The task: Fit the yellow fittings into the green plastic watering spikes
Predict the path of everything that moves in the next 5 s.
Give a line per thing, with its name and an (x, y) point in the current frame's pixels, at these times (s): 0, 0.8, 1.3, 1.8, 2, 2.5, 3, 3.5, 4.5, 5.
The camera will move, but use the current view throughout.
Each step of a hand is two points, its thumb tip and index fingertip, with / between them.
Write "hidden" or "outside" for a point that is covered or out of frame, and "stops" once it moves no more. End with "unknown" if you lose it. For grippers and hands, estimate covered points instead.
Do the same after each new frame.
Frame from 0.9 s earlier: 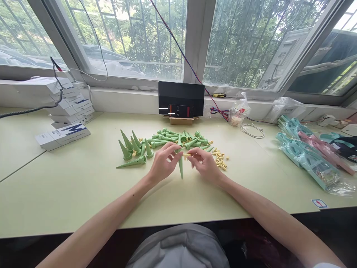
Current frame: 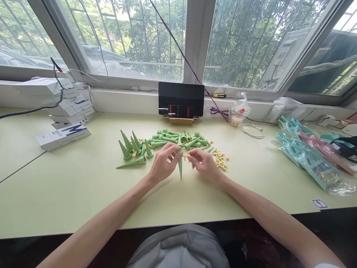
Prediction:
right hand: (188, 157)/(188, 158) (190, 155)/(192, 165) (190, 154)/(192, 164) (188, 158)/(187, 158) (188, 157)/(187, 158) (188, 159)/(188, 159) (188, 157)/(191, 164) (189, 155)/(191, 163) (187, 158)/(189, 162) (189, 156)/(192, 166)

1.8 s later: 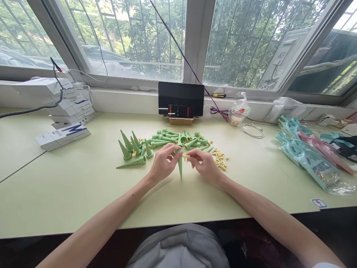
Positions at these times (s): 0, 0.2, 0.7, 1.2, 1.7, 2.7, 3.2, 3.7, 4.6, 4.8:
left hand: (182, 153)/(183, 152) (183, 153)/(183, 152) (183, 153)/(182, 155) (183, 154)/(184, 155) (183, 154)/(184, 154) (183, 154)/(184, 153) (184, 155)/(185, 155) (183, 155)/(185, 154) (186, 159)/(187, 150) (186, 162)/(189, 151)
right hand: (188, 157)/(187, 158) (188, 157)/(187, 158) (188, 158)/(187, 159) (188, 157)/(191, 164) (189, 155)/(190, 162) (187, 158)/(189, 161) (188, 156)/(192, 166) stops

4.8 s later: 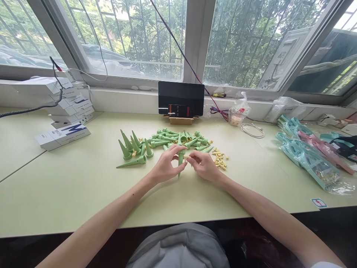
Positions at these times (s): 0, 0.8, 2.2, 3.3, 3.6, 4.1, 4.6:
right hand: (188, 158)/(191, 163) (186, 158)/(189, 158) (189, 156)/(191, 163) (188, 157)/(193, 165) (188, 155)/(192, 164) (192, 148)/(195, 161) (192, 151)/(195, 167)

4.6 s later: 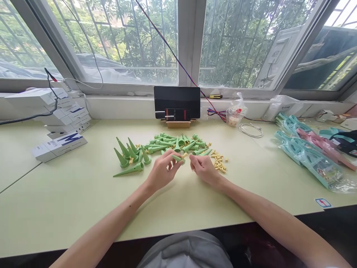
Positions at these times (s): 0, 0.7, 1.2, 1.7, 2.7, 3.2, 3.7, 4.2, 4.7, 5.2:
green plastic watering spike: (177, 159) (163, 155) (154, 150) (151, 150) stops
small yellow fitting: (185, 156) hidden hidden hidden hidden hidden hidden hidden (152, 154) (152, 154)
green plastic watering spike: (163, 153) (163, 153) (163, 153) (163, 153) (163, 153) (163, 153) (163, 153) (165, 156) (169, 158) (172, 163)
left hand: (181, 162)/(183, 160) (168, 154)/(162, 161) (157, 150)/(158, 152) (152, 149)/(154, 141) (159, 154)/(160, 159) (155, 154)/(157, 153) (152, 156)/(157, 155) (169, 158)/(167, 155) (172, 161)/(173, 155) (179, 164)/(177, 166)
right hand: (190, 155)/(194, 171) (186, 162)/(192, 175) (185, 163)/(191, 176) (185, 163)/(190, 176) stops

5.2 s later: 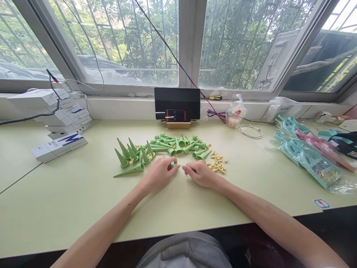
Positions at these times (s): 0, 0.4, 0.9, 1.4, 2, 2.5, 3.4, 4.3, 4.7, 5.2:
green plastic watering spike: (172, 164) (179, 164) (182, 159) (183, 156) (182, 155) (182, 157) (181, 158) (176, 158) stops
left hand: (179, 165)/(177, 167) (182, 163)/(181, 164) (182, 165)/(186, 161) (183, 165)/(182, 156) (183, 163)/(183, 152) (184, 162)/(188, 157) (184, 164)/(180, 165) (177, 160)/(176, 162) (178, 161)/(176, 162) (181, 163)/(178, 168)
right hand: (183, 166)/(189, 178) (184, 164)/(189, 175) (187, 160)/(184, 161) (186, 162)/(183, 159) (186, 162)/(184, 160) (184, 165)/(182, 159) (182, 167)/(183, 163) (184, 165)/(188, 175) stops

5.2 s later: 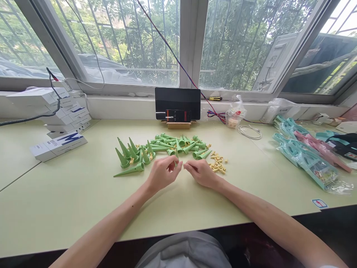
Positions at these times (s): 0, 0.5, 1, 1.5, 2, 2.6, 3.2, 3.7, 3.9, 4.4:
small yellow fitting: hidden hidden hidden hidden hidden hidden (192, 180) (204, 174) (206, 169) (205, 161)
left hand: (182, 163)/(178, 168) (187, 179)/(186, 184) (191, 183)/(186, 190) (191, 184)/(186, 191) (191, 184)/(185, 191) (186, 178)/(179, 187) (191, 187)/(183, 199) (205, 206)/(196, 215) (208, 209)/(197, 218) (205, 198)/(198, 208)
right hand: (185, 165)/(190, 174) (204, 146)/(204, 149) (205, 156)/(204, 158) (210, 167)/(211, 172) (209, 170)/(208, 178) (194, 177)/(190, 183) (200, 181)/(191, 179) (206, 174)/(202, 174) (208, 169)/(206, 169) (207, 163)/(206, 166)

